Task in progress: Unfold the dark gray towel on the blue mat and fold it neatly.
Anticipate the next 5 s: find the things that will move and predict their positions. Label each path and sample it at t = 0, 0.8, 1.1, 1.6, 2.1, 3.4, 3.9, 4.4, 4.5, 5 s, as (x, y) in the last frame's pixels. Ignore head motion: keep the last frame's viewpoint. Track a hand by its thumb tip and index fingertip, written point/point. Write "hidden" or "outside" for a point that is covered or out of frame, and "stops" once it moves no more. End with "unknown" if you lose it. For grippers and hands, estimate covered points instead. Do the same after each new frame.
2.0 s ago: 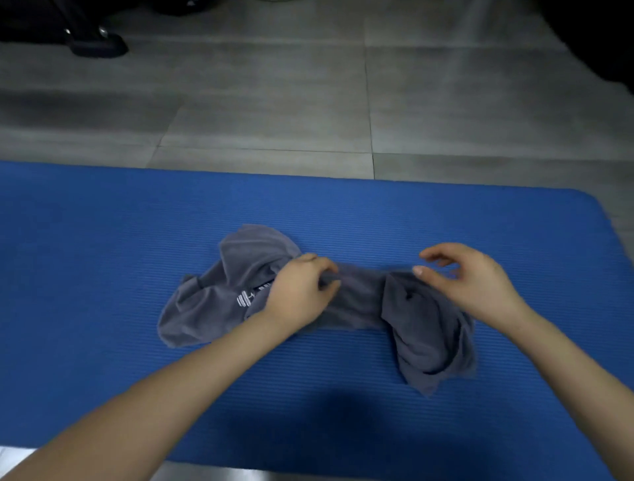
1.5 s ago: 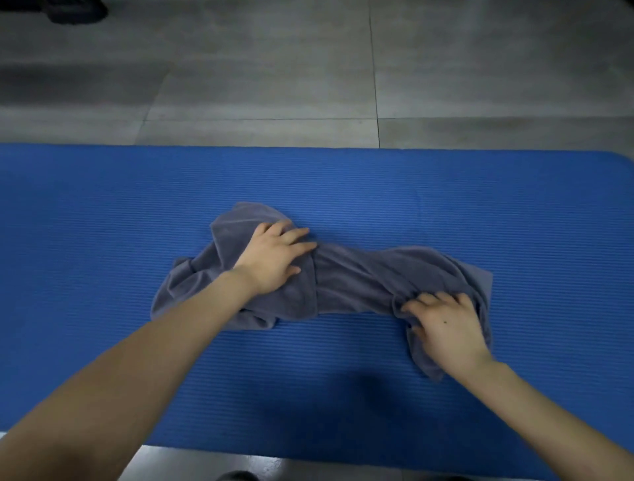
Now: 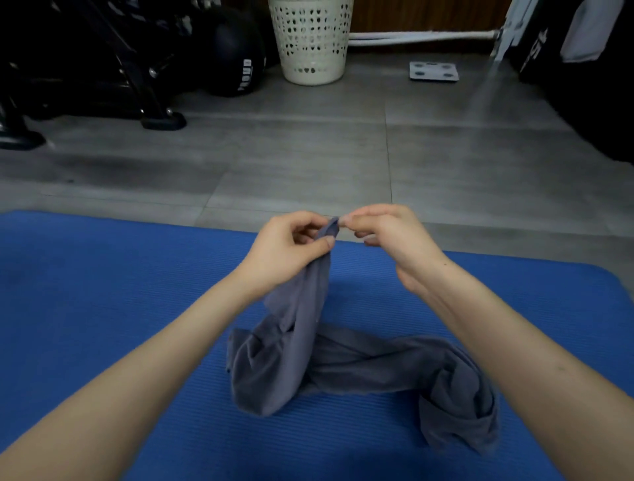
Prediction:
dark gray towel: (317, 352) (297, 335) (335, 362) (304, 345) (345, 323) (376, 374) (419, 332) (382, 316) (381, 318) (395, 327)
left hand: (333, 239)/(337, 232) (97, 182)/(100, 196) (231, 263)/(232, 252) (353, 362)/(353, 351) (325, 290)/(322, 289) (394, 357)/(394, 343) (402, 288)/(399, 276) (383, 368)/(375, 353) (375, 377)/(373, 355) (411, 366)/(409, 366)
right hand: (341, 226)/(338, 219) (324, 267)/(331, 273) (360, 285)/(357, 281) (487, 418)/(488, 417) (510, 348)/(506, 343) (515, 386)/(522, 383) (576, 275)/(583, 268) (507, 427)/(524, 430) (507, 430)/(518, 427) (597, 447)/(599, 422)

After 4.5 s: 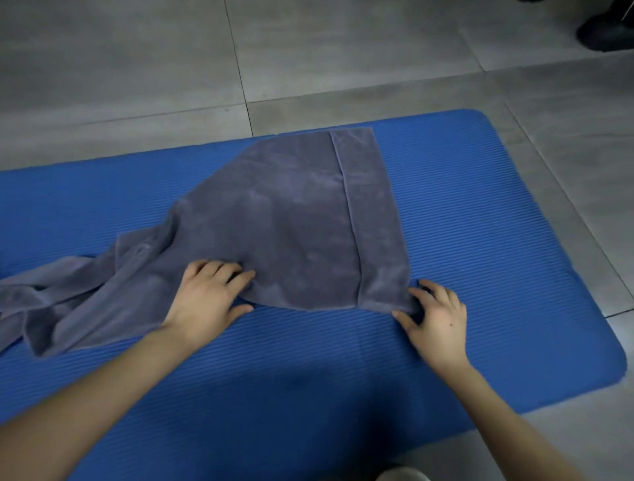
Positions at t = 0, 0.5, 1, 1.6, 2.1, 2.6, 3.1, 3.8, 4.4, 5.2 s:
dark gray towel: (238, 238) (247, 245) (248, 274) (253, 319) (193, 290) (156, 281) (186, 284) (158, 318) (138, 340) (113, 329)
left hand: (248, 309)/(243, 284) (281, 284)/(281, 284) (186, 366)/(184, 352) outside (8, 287)/(10, 285) outside outside outside outside outside
right hand: (392, 310)/(404, 301) (469, 299)/(470, 273) (315, 382)/(316, 351) (172, 280)/(177, 275) (178, 230)/(181, 225) (165, 200)/(173, 192) (184, 352)/(159, 341) (155, 474)/(156, 431) (112, 471)/(98, 468) (91, 254)/(98, 242)

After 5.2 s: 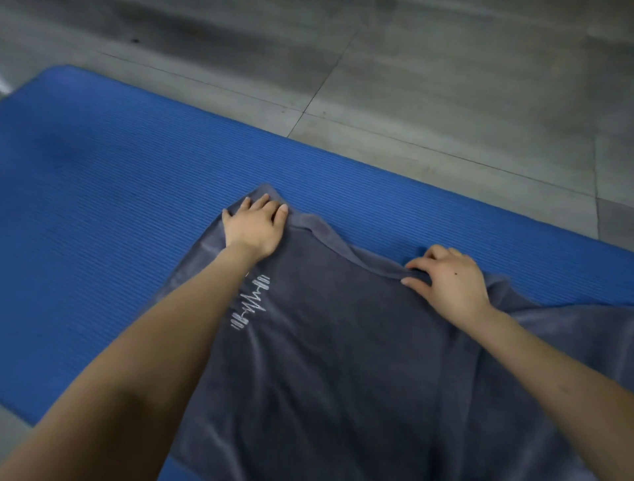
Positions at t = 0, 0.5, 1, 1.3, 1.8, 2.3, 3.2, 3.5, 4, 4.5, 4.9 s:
dark gray towel: (396, 367) (393, 353) (410, 382) (456, 391) (550, 459) (581, 475) (535, 408) (587, 437) (579, 437) (529, 445) (458, 421)
left hand: (284, 207)/(280, 202) (284, 199)/(266, 184) (507, 346)/(500, 310) (604, 394)/(604, 356) outside outside outside outside outside outside/(443, 444) (178, 371)/(169, 357)
right hand: (402, 276)/(406, 266) (430, 235)/(437, 225) outside outside outside outside outside outside outside outside (419, 361)/(407, 325)

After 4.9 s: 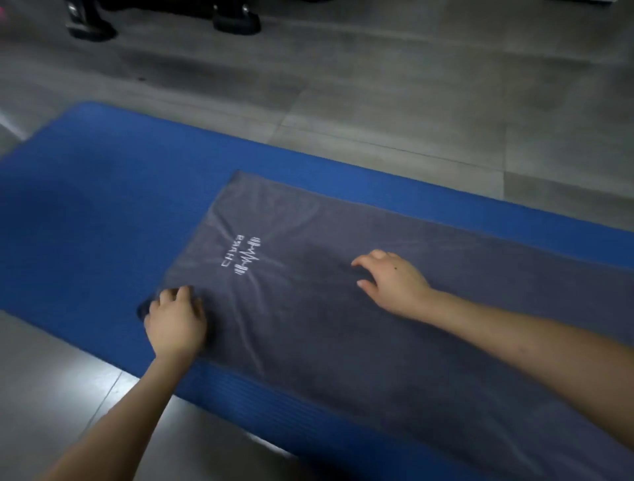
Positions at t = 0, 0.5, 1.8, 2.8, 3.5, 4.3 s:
dark gray towel: (396, 327) (320, 286) (440, 353) (623, 400) (584, 368) outside
left hand: (193, 302)/(186, 296) (161, 290)/(155, 284) (340, 309)/(338, 302) outside outside outside
right hand: (356, 274)/(350, 255) (252, 203)/(266, 191) (471, 237)/(454, 200) outside outside outside

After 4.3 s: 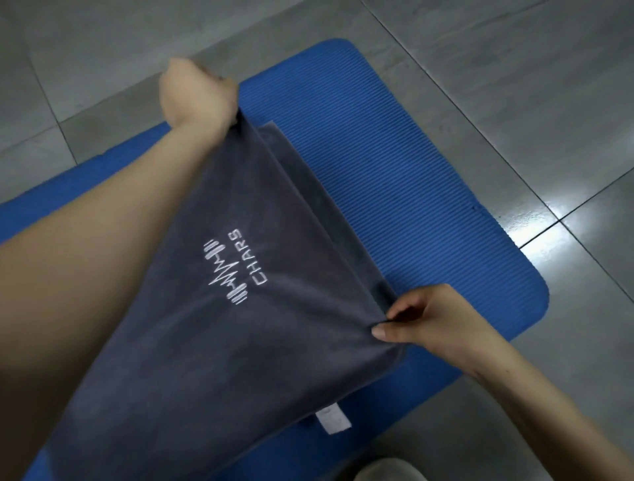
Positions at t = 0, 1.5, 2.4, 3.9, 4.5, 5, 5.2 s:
dark gray towel: (218, 327) (116, 372) (155, 364) (167, 348) (165, 342) (194, 404) (194, 384)
left hand: (219, 85)/(223, 98) (101, 422)/(127, 422) (165, 427)/(168, 436) (1, 417)/(4, 390) outside/(158, 446) outside (35, 437)/(32, 427)
right hand: (368, 334)/(381, 328) (132, 467)/(117, 423) (97, 259)/(117, 244) (275, 288)/(282, 268) (313, 285)/(290, 286) (299, 404)/(302, 369) (299, 303)/(291, 301)

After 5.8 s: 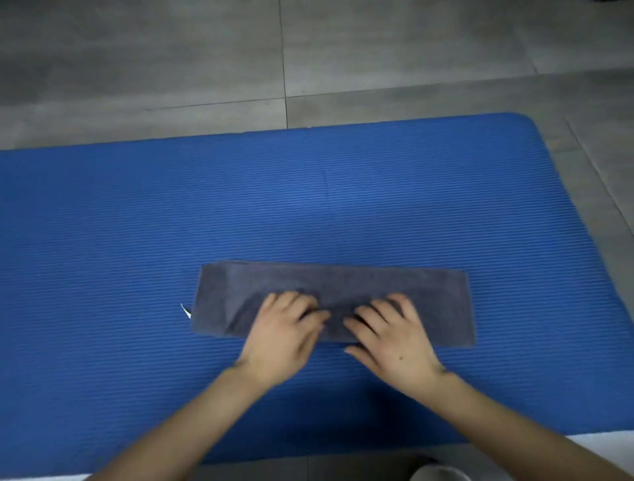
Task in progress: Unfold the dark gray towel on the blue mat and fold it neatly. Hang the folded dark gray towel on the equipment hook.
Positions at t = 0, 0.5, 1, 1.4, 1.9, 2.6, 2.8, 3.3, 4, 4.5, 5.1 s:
dark gray towel: (334, 300) (342, 283) (334, 254) (333, 274) (331, 260) (307, 278) (309, 276) (317, 242) (311, 110) hidden hidden
left hand: (318, 323)/(324, 313) (337, 288)/(330, 278) (347, 204)/(336, 218) (336, 213)/(335, 213) (308, 212)/(320, 198) (290, 212)/(300, 189) (283, 209)/(299, 192) (283, 204)/(282, 191) (273, 137)/(271, 91) unknown
right hand: (351, 340)/(356, 318) (359, 272)/(354, 270) (384, 231)/(366, 248) (385, 213)/(356, 227) (375, 210)/(359, 230) (353, 206)/(342, 227) (344, 211)/(320, 232) (352, 201)/(389, 147) (320, 103)/(322, 67) unknown

